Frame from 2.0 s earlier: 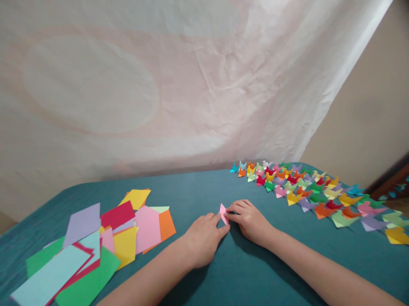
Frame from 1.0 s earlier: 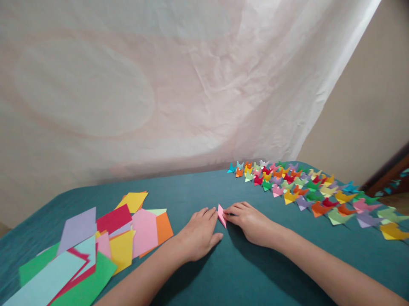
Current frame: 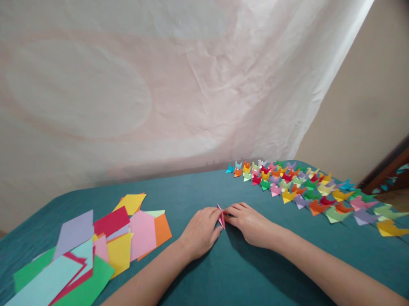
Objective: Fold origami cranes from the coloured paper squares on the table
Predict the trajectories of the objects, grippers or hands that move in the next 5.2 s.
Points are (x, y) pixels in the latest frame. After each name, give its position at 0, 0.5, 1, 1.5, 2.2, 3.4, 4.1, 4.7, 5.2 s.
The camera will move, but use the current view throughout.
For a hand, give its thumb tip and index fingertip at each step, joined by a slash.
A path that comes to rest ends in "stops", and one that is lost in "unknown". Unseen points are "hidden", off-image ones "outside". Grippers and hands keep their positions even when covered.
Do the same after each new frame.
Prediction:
left hand: (222, 229)/(226, 214) (226, 234)/(228, 215) (228, 236)/(227, 215) (227, 237)/(225, 218) (226, 241)/(224, 221) (226, 241)/(225, 220) (219, 220)/(223, 219) (217, 212)/(220, 214) (217, 214)/(219, 214)
right hand: (237, 226)/(224, 224) (240, 226)/(222, 222) (235, 216)/(222, 215) (232, 218)/(217, 213) (232, 217)/(217, 211) (231, 213)/(220, 211) (228, 220)/(221, 217) (228, 218)/(225, 212) (226, 219)/(220, 216)

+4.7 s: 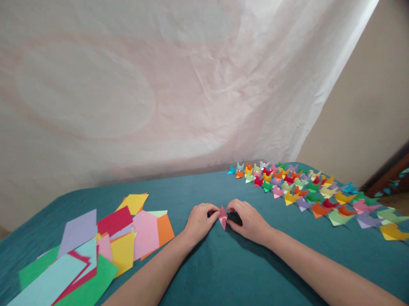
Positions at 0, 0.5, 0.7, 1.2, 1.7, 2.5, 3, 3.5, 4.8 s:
left hand: (219, 213)/(222, 215) (220, 215)/(221, 215) (220, 222)/(224, 220) (223, 232)/(227, 219) (220, 235)/(228, 225) (220, 239)/(228, 229) (219, 240)/(227, 229) (226, 240)/(226, 220) (227, 240)/(226, 220)

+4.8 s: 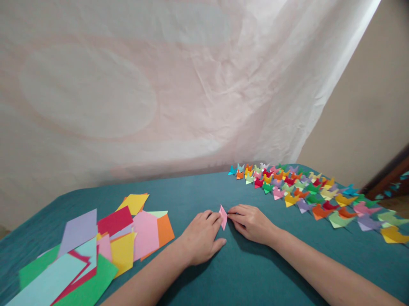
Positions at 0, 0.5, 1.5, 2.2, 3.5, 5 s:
left hand: (227, 241)/(226, 221) (227, 242)/(226, 220) (226, 240)/(226, 221) (215, 223)/(221, 218) (216, 225)/(223, 212) (220, 219)/(218, 218)
right hand: (235, 221)/(226, 220) (234, 220)/(226, 220) (230, 221)/(222, 219) (226, 224)/(220, 220) (232, 228)/(223, 227) (238, 228)/(224, 231)

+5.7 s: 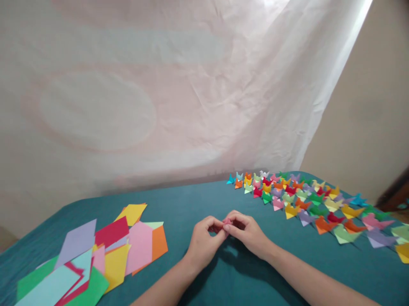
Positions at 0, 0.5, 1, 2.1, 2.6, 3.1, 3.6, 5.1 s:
pink origami crane: (226, 224) (225, 229) (226, 230) (225, 229) (226, 228) (226, 232) (226, 234) (227, 240)
right hand: (225, 227)/(225, 229) (226, 229)/(225, 229) (228, 229)/(227, 234) (229, 227)/(229, 230) (229, 226)/(231, 231) (231, 219)/(226, 217) (231, 221)/(227, 221) (231, 227)/(230, 227)

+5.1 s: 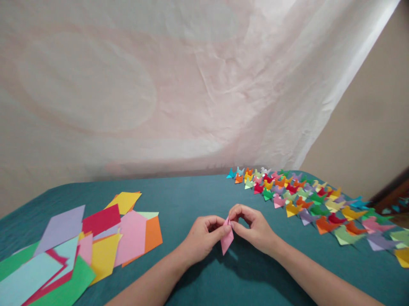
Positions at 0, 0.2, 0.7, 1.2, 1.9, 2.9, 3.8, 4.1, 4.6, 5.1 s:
pink origami crane: (227, 235) (226, 235) (223, 232) (222, 230) (219, 229) (222, 220) (223, 220) (223, 220) (224, 217) (228, 214)
left hand: (232, 229)/(232, 233) (231, 228)/(231, 232) (229, 224)/(231, 226) (227, 222)/(229, 223) (226, 217)/(225, 222) (225, 216)/(226, 215) (225, 218)/(226, 216) (225, 218)/(225, 215) (228, 224)/(225, 220) (231, 235)/(226, 220)
right hand: (232, 222)/(231, 223) (232, 223)/(232, 225) (231, 222)/(230, 223) (230, 222)/(229, 223) (228, 223)/(228, 225) (232, 217)/(230, 224) (225, 221)/(224, 229) (226, 219)/(226, 230) (228, 219)/(225, 227) (230, 213)/(232, 223)

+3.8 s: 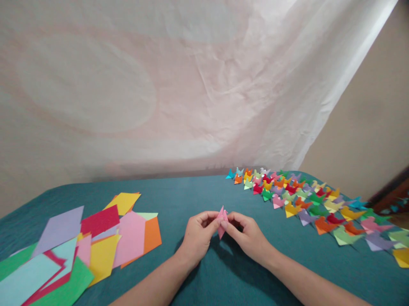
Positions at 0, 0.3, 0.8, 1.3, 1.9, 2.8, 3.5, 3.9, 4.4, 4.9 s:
left hand: (225, 219)/(225, 216) (224, 219)/(224, 215) (227, 225)/(224, 220) (230, 235)/(226, 220) (218, 229)/(229, 212) (217, 228)/(224, 226) (217, 234)/(215, 235) (216, 235)/(214, 237) (217, 235)/(215, 236) (220, 233)/(220, 233)
right hand: (224, 222)/(223, 230) (226, 220)/(225, 230) (227, 220)/(225, 228) (229, 213)/(231, 223) (228, 214)/(229, 226) (226, 226)/(230, 231) (226, 230)/(222, 233) (226, 231)/(223, 235) (227, 235)/(224, 237) (228, 229)/(223, 232)

